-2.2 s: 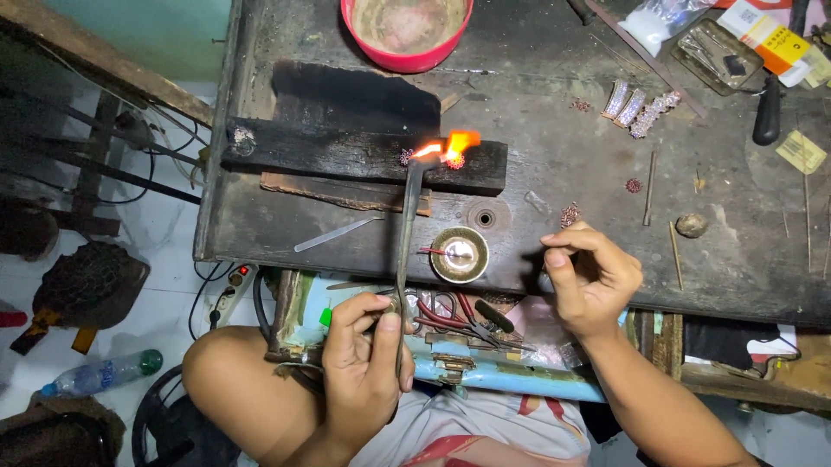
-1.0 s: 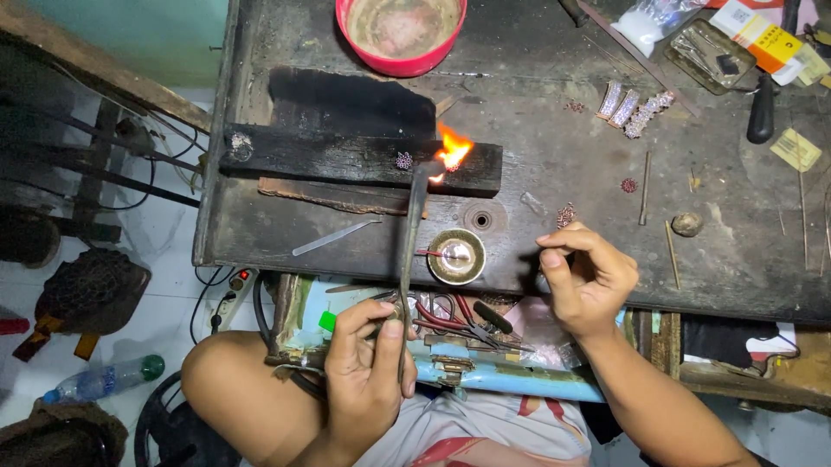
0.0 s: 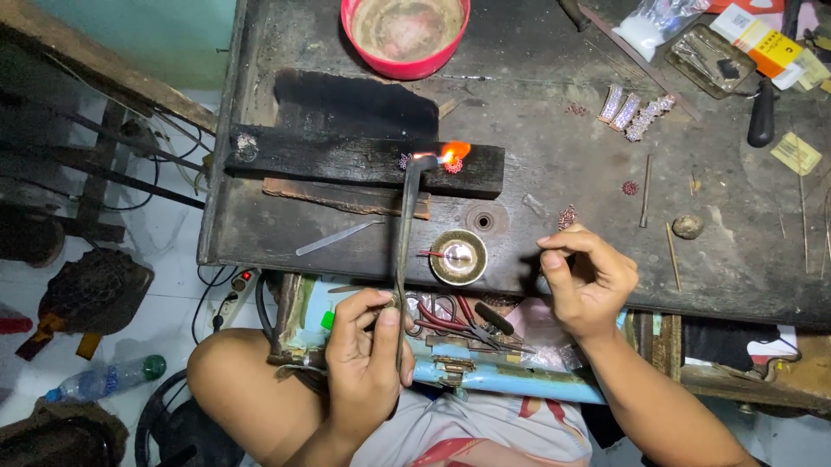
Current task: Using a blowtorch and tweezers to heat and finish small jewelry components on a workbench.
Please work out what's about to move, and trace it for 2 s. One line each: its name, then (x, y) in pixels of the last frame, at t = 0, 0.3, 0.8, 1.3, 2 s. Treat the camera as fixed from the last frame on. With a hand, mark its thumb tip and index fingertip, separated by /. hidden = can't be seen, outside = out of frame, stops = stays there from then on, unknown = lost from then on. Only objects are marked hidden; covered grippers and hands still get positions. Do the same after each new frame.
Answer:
metal blowtorch: (403, 259) (408, 261) (10, 355) (32, 170) (202, 154)
left hand: (391, 317)/(392, 301) (397, 309)/(395, 295) (49, 360)/(22, 343) (30, 166)/(35, 152) (183, 148)/(191, 150)
right hand: (548, 250)/(542, 246) (549, 251)/(542, 247) (565, 257)/(554, 253) (488, 344)/(493, 336) (412, 411)/(431, 371)

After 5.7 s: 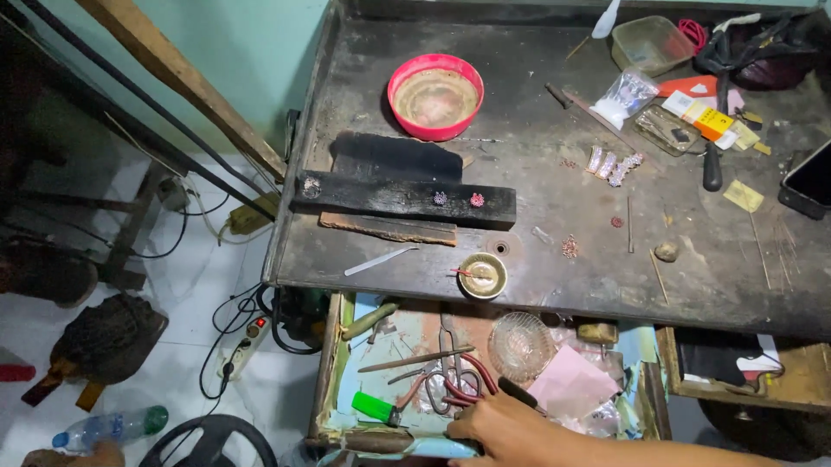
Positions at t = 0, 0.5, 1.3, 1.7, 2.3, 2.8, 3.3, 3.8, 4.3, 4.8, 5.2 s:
steel tweezers: (379, 261) (383, 259) (410, 222) (408, 225) (407, 225) (404, 153) (408, 112) (409, 108) (415, 106) (408, 88) (388, 56)
small beaded jewelry cluster: (440, 197) (440, 197) (440, 197) (440, 197) (442, 201) (441, 135) (435, 106) (431, 110) (439, 105) (435, 81) (419, 40)
right hand: (443, 466)/(477, 446) (471, 450)/(467, 443) (499, 330)/(508, 340) (501, 328)/(508, 338) (501, 327)/(504, 338) (510, 318)/(513, 326) (502, 317)/(513, 328) stops

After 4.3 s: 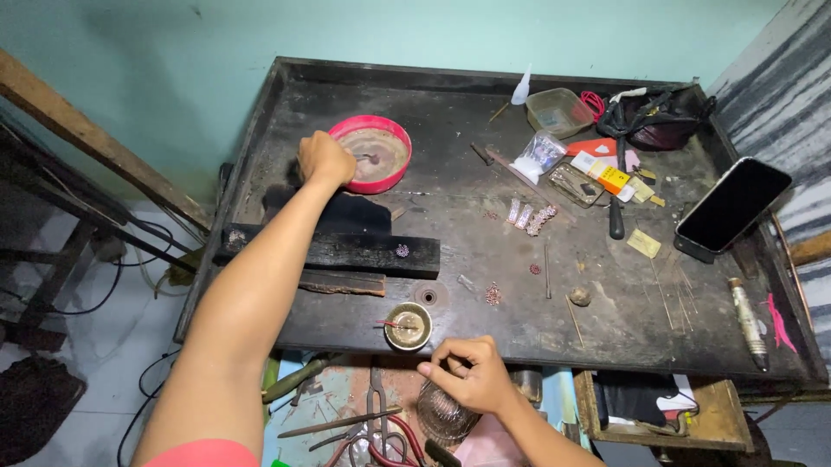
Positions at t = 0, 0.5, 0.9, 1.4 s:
steel tweezers: (351, 160) (342, 144) (317, 116) (327, 134)
small beaded jewelry cluster: (374, 158) (369, 137) (347, 103) (355, 120)
left hand: (346, 155)/(331, 149) (335, 135)/(324, 142) (311, 124)/(316, 141) (319, 136)/(318, 152)

